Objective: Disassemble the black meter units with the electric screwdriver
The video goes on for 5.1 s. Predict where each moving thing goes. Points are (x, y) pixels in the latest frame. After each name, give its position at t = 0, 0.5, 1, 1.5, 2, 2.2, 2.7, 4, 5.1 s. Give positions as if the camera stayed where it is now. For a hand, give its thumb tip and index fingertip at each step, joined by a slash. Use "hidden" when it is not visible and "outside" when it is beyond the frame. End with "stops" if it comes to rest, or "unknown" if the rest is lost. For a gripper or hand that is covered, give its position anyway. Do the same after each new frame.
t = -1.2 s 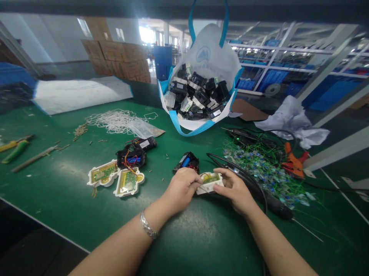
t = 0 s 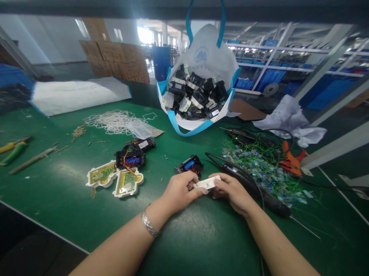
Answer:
white meter cover with circuit board: (208, 184) (213, 176) (212, 174) (210, 180) (210, 182) (213, 182) (205, 207) stops
thin white gasket: hidden (205, 197) (203, 205) (155, 181) hidden hidden hidden hidden hidden
black electric screwdriver: (258, 192) (258, 192) (258, 192) (258, 192) (258, 192) (258, 192) (256, 187) (242, 152) (251, 144)
left hand: (204, 188)/(197, 185) (212, 206)/(195, 192) (205, 210)/(201, 210) (159, 166)/(154, 171) (178, 159)/(175, 146) (210, 194)/(209, 176) (199, 210)/(198, 211) (210, 228)/(212, 218) (211, 226)/(212, 217)
right hand: (213, 179)/(210, 179) (223, 168)/(214, 174) (223, 167)/(211, 173) (220, 169)/(213, 172) (223, 168)/(215, 177) (224, 168)/(216, 179) (252, 183)/(246, 179) (217, 155)/(224, 140) (223, 148)/(234, 139)

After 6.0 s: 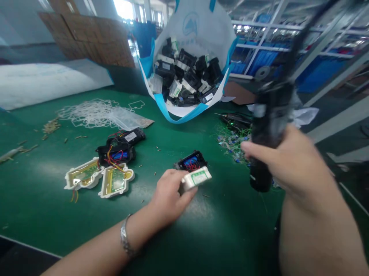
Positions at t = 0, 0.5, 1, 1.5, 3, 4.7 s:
white meter cover with circuit board: (197, 179) (179, 150) (41, 27) (91, 118) (101, 138) (101, 138)
black meter housing with blue battery: (192, 163) (192, 163) (93, 121) hidden hidden hidden
black electric screwdriver: (245, 168) (246, 179) (253, 189) (248, 185) stops
handful of small screws: hidden hidden hidden hidden (176, 180) (147, 215)
left hand: (194, 185)/(192, 178) (180, 149)/(175, 141) (47, 25)/(42, 14) (99, 122)/(94, 121) (162, 176)/(161, 163) (97, 256)/(99, 257)

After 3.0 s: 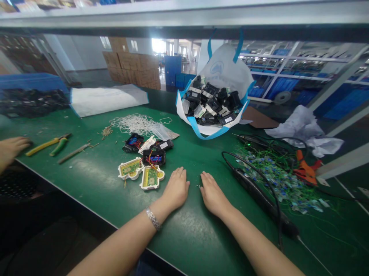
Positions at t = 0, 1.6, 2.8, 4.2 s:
handful of small screws: (198, 186) (177, 208) (119, 256) hidden
left hand: (187, 181)/(186, 170) (132, 237)/(135, 237) (131, 239)/(132, 235) (146, 125)/(151, 128)
right hand: (202, 187)/(200, 175) (175, 198)/(168, 195) (191, 214)/(186, 222) (203, 208)/(198, 214)

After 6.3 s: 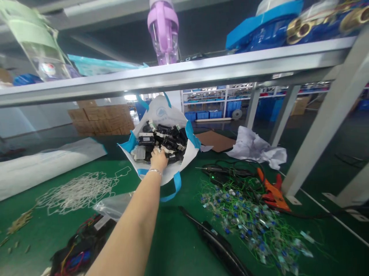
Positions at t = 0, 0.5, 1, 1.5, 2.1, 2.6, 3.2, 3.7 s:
closed black and white meter unit: hidden (155, 153) (152, 195) (169, 249) (143, 249) (126, 250) (119, 246) (128, 252)
left hand: (167, 158)/(164, 150) (160, 154)/(148, 150) (136, 197)/(142, 193) (161, 267)/(169, 266) (137, 246)/(148, 239) (120, 251)/(130, 234) (114, 245)/(125, 235) (126, 247)/(136, 241)

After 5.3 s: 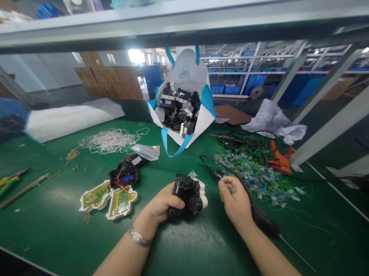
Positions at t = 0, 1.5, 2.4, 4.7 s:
black electric screwdriver: (254, 210) (254, 210) (239, 195) hidden
closed black and white meter unit: (189, 196) (191, 215) (187, 210) (201, 200)
left hand: (185, 206)/(196, 187) (186, 231)/(200, 208) (181, 203)/(185, 187) (198, 205)/(202, 187)

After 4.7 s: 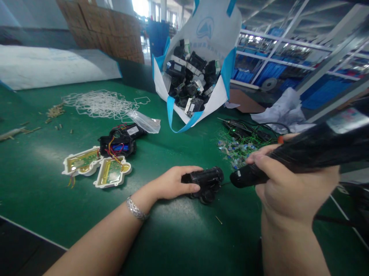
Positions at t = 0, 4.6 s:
closed black and white meter unit: (205, 184) (211, 190)

